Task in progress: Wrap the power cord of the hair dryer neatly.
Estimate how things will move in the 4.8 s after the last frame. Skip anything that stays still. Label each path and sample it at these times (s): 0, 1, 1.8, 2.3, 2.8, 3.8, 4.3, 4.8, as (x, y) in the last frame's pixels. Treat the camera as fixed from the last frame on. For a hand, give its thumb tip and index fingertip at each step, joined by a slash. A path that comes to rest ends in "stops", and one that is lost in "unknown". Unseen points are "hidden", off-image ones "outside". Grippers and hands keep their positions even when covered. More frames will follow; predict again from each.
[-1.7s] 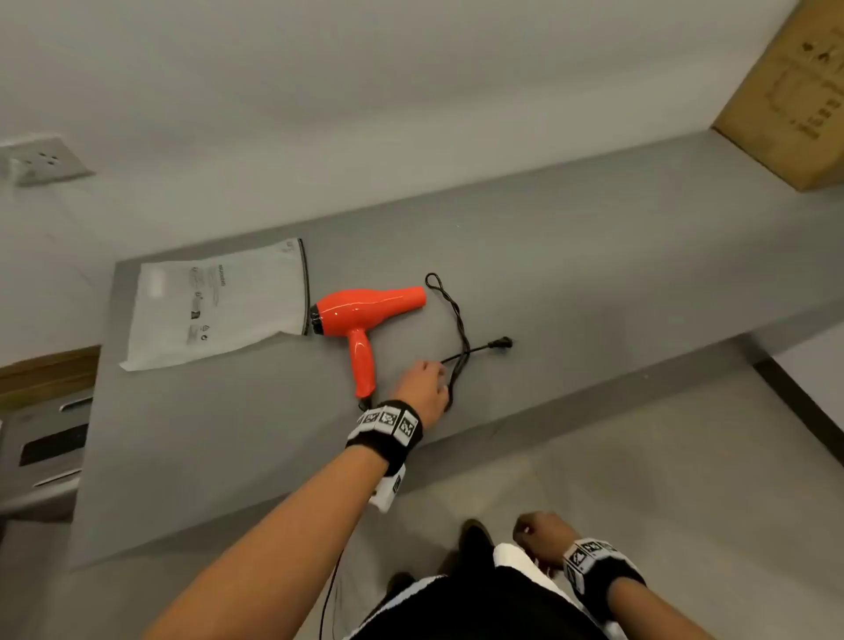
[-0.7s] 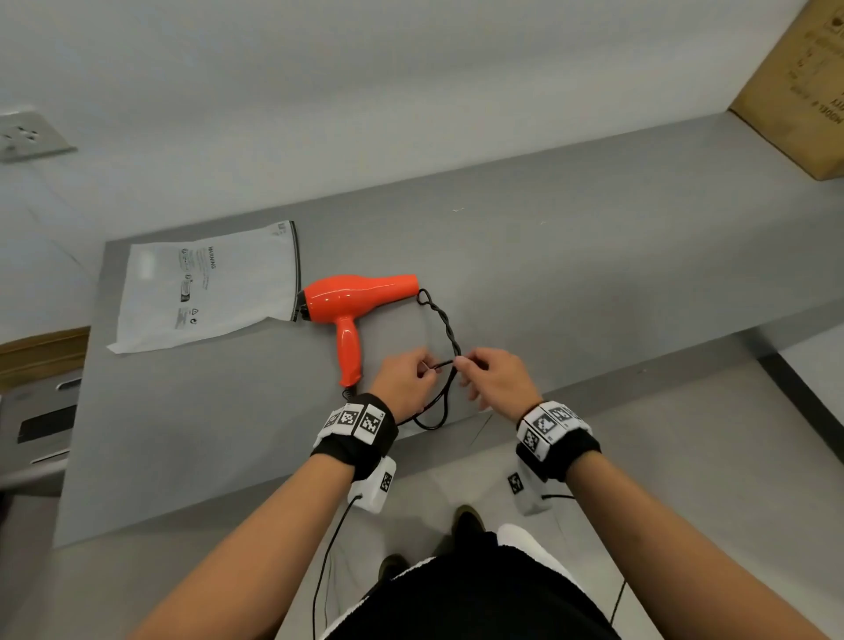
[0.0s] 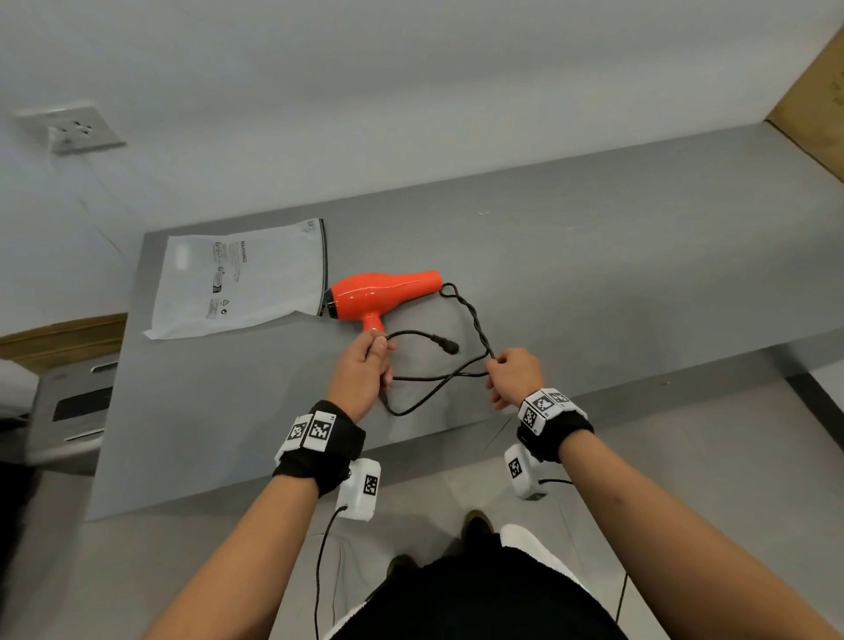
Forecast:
orange hair dryer: (372, 296) (372, 296) (400, 325) (395, 337) (399, 387) (372, 384) (381, 387) (382, 398)
black power cord: (455, 359) (471, 357) (425, 300) (408, 322) (427, 299) (408, 280) (366, 301) (376, 322)
left hand: (378, 340)/(392, 352) (418, 419)/(417, 401) (378, 281)/(398, 299) (380, 289)/(375, 252) (360, 249)/(385, 236) (341, 250)/(337, 213) (347, 251)/(344, 215) (350, 254)/(330, 212)
right hand: (494, 365)/(491, 379) (494, 308)/(490, 312) (427, 307)/(421, 317) (435, 343)/(407, 341) (447, 314)/(432, 320) (473, 291)/(473, 305) (370, 305)/(365, 310) (373, 325)/(379, 334)

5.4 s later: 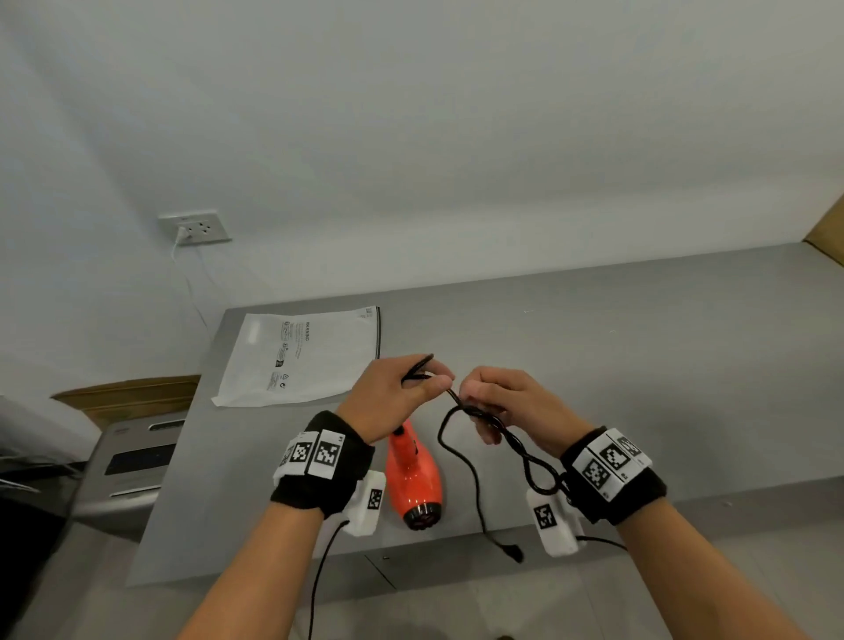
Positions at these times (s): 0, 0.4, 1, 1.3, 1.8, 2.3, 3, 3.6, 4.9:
orange hair dryer: (413, 478) (410, 471) (389, 464) (383, 464) (384, 465) (390, 474) (396, 473) (401, 481) (415, 480)
black power cord: (472, 412) (448, 355) (453, 309) (459, 293) (448, 380) (393, 364) (400, 411) (417, 382) (433, 375)
left hand: (448, 376)/(450, 382) (416, 346)/(418, 374) (375, 351)/(380, 375) (335, 357)/(343, 380) (342, 356)/(350, 381) (369, 355)/(383, 374) (391, 363)/(406, 347) (423, 369)/(418, 406) (417, 351)/(433, 396)
right hand: (468, 387)/(471, 410) (427, 414)/(411, 398) (552, 274)/(546, 302) (602, 217)/(587, 241) (502, 330)/(512, 311) (399, 380)/(395, 401) (414, 423)/(412, 423) (419, 392)/(405, 385) (435, 381)/(415, 348)

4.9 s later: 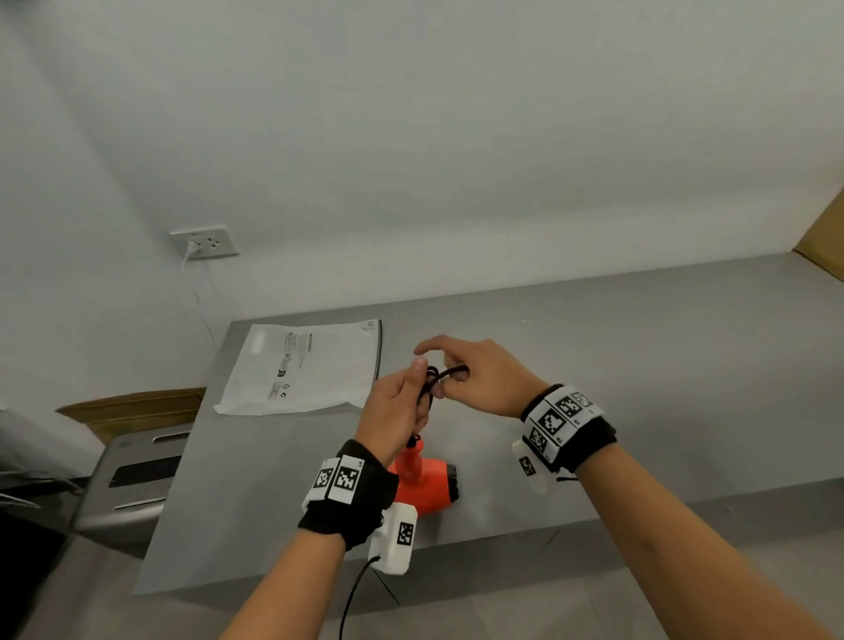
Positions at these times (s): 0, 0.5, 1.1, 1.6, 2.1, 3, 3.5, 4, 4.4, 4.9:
black power cord: (435, 379) (425, 402) (427, 402) (427, 407) (431, 400) (426, 396) (428, 396) (430, 393) (411, 401) (419, 395)
left hand: (420, 356)/(436, 399) (433, 392)/(428, 410) (416, 367)/(407, 404) (428, 365)/(426, 396) (425, 370)/(433, 396) (401, 363)/(399, 399) (405, 361)/(411, 400) (405, 363)/(408, 404) (387, 367)/(377, 397) (395, 360)/(395, 390)
right hand: (438, 384)/(418, 353) (432, 387)/(443, 396) (423, 386)/(430, 384) (431, 384)/(435, 388) (430, 382)/(445, 389) (461, 408)/(455, 404) (425, 393)/(419, 390) (418, 409)/(416, 403) (521, 421)/(518, 435) (465, 379)/(456, 384)

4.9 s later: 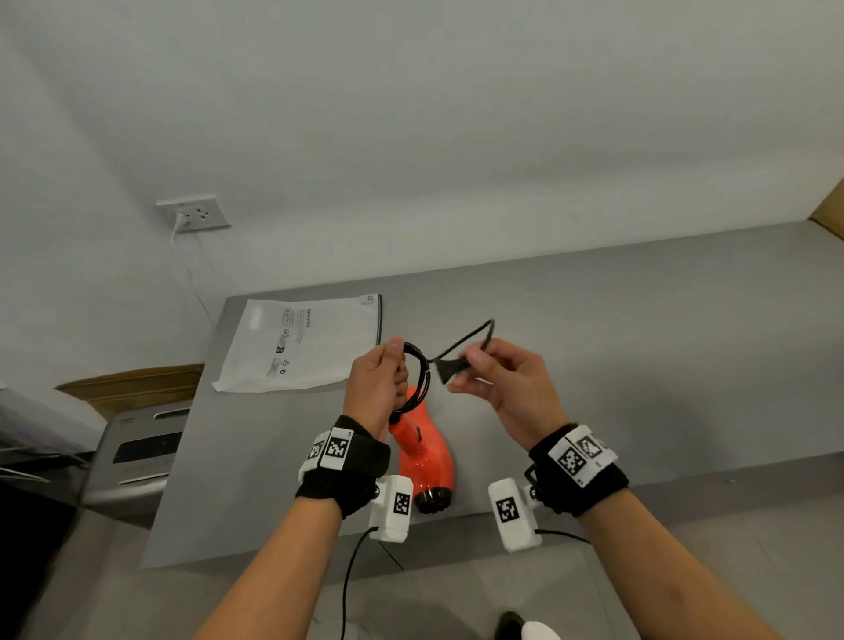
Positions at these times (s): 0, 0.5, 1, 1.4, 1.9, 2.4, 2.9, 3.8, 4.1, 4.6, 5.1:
orange hair dryer: (425, 455) (427, 455) (429, 457) (432, 461) (417, 452) (400, 441) (409, 450) (408, 452) (392, 443) (396, 437) (419, 459)
black power cord: (422, 372) (430, 368) (430, 371) (435, 375) (419, 365) (400, 361) (414, 365) (420, 374) (429, 367) (420, 358) (433, 350)
left hand: (397, 337)/(397, 368) (407, 334)/(427, 361) (399, 333)/(413, 362) (408, 335)/(420, 361) (390, 329)/(405, 351) (374, 329)/(396, 340) (394, 332)/(417, 345) (404, 337)/(422, 363) (360, 354)/(364, 338) (341, 326)/(349, 312) (387, 322)/(406, 316)
right hand: (470, 355)/(461, 360) (426, 377)/(437, 373) (427, 405)/(428, 387) (424, 399)/(428, 368) (439, 443)/(443, 448) (485, 508)/(501, 510) (430, 392)/(422, 407) (431, 355)/(425, 356) (440, 348)/(432, 355) (436, 337)/(427, 345) (441, 330)/(436, 324)

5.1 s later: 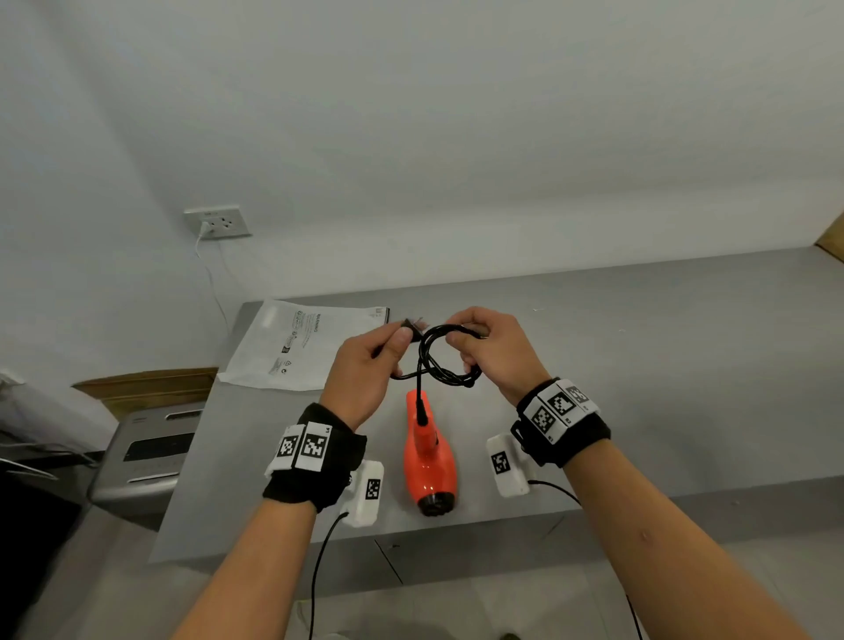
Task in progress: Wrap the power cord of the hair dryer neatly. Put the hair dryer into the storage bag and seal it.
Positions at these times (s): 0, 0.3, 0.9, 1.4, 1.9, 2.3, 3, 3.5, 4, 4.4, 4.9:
orange hair dryer: (427, 459) (435, 465) (437, 468) (441, 471) (426, 483) (431, 467) (446, 464) (448, 461) (441, 466) stops
black power cord: (444, 355) (449, 357) (442, 363) (456, 370) (462, 378) (467, 376) (525, 428) stops
left hand: (402, 327)/(419, 322) (421, 351)/(437, 336) (441, 340)/(419, 338) (455, 345)/(448, 352) (453, 362)/(455, 352) (456, 366)/(474, 348) (455, 469)/(444, 442) (462, 458)/(442, 429) unknown
right hand: (452, 337)/(447, 331) (462, 340)/(452, 324) (458, 345)/(446, 332) (448, 353)/(440, 350) (496, 332)/(488, 326) (473, 361)/(478, 341) (539, 434)/(536, 415) (550, 454)/(552, 430) unknown

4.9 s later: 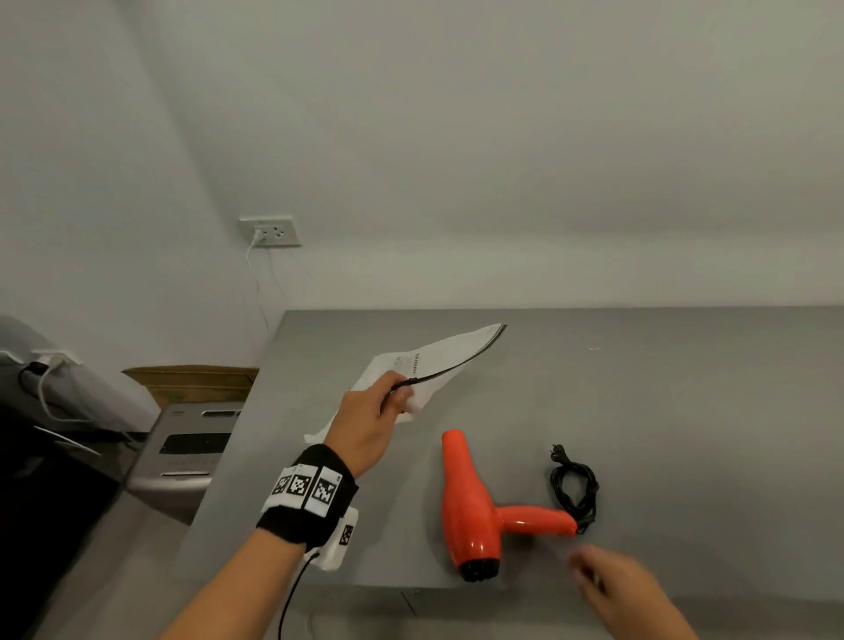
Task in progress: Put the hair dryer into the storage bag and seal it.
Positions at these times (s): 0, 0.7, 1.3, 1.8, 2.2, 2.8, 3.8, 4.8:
translucent zip storage bag: hidden (482, 453) (472, 454) (484, 438) (441, 467) (410, 483) (376, 475) (440, 463)

